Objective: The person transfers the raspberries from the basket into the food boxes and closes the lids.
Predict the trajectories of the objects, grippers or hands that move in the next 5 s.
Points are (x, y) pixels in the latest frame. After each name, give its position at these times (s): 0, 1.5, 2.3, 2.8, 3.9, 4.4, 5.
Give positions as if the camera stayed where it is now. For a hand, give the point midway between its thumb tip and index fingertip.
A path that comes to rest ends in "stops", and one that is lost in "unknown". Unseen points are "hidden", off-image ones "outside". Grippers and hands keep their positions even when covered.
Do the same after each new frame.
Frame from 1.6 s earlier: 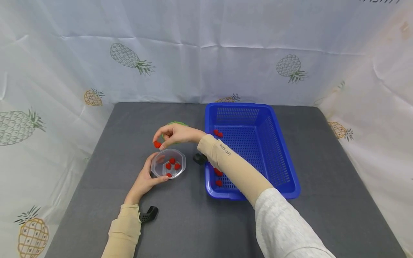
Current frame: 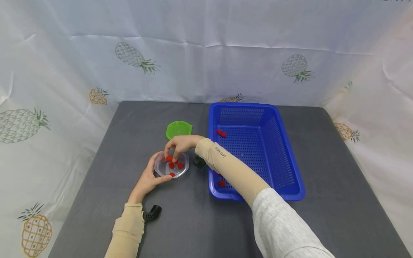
right hand: (168, 161) (168, 159) (162, 153) (172, 142) (211, 127) (219, 137) (219, 152)

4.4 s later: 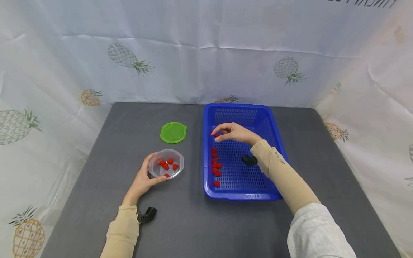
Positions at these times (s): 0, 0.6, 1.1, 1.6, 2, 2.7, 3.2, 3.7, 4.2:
red raspberry: (214, 156) (214, 156) (215, 155) (215, 155) (214, 154) (214, 154) (214, 151) (215, 144) (216, 140)
right hand: (214, 138) (214, 153) (215, 157) (215, 157) (215, 157) (214, 156) (214, 153) (216, 146) (215, 143)

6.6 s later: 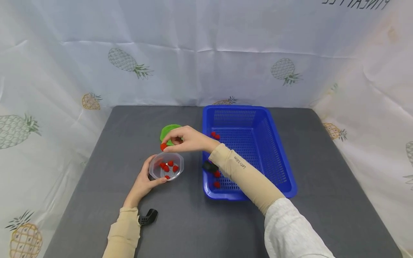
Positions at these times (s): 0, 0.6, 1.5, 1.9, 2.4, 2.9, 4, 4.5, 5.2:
red raspberry: (163, 147) (156, 145) (157, 160) (159, 162) (162, 165) (161, 175) stops
right hand: (162, 150) (154, 149) (156, 163) (157, 165) (161, 166) (159, 167) (155, 158) (164, 148) (195, 141)

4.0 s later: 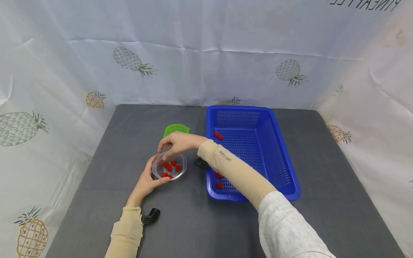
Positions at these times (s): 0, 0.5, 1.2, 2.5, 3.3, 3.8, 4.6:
right hand: (159, 158) (168, 148) (199, 141) (216, 149) (217, 152) (218, 151) (218, 146)

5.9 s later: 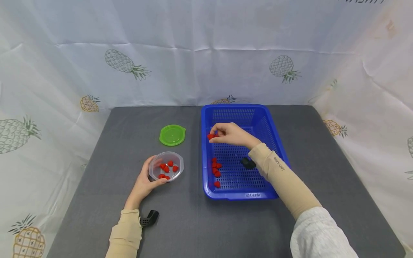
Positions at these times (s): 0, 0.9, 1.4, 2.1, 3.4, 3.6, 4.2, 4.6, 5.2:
red raspberry: (210, 137) (184, 142) (167, 145) (153, 151) (158, 163) (159, 164) (160, 172) stops
right hand: (210, 140) (182, 146) (166, 148) (152, 154) (158, 167) (158, 168) (156, 169) (155, 169) (150, 166)

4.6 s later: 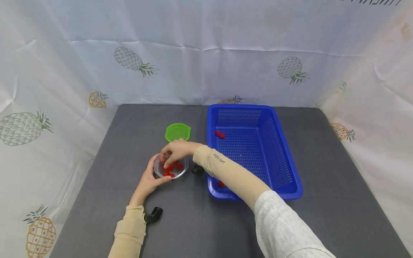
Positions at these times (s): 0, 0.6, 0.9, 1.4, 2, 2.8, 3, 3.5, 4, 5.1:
right hand: (161, 166) (157, 163) (158, 160) (166, 152) (189, 145) (214, 148) (216, 149) (218, 157) stops

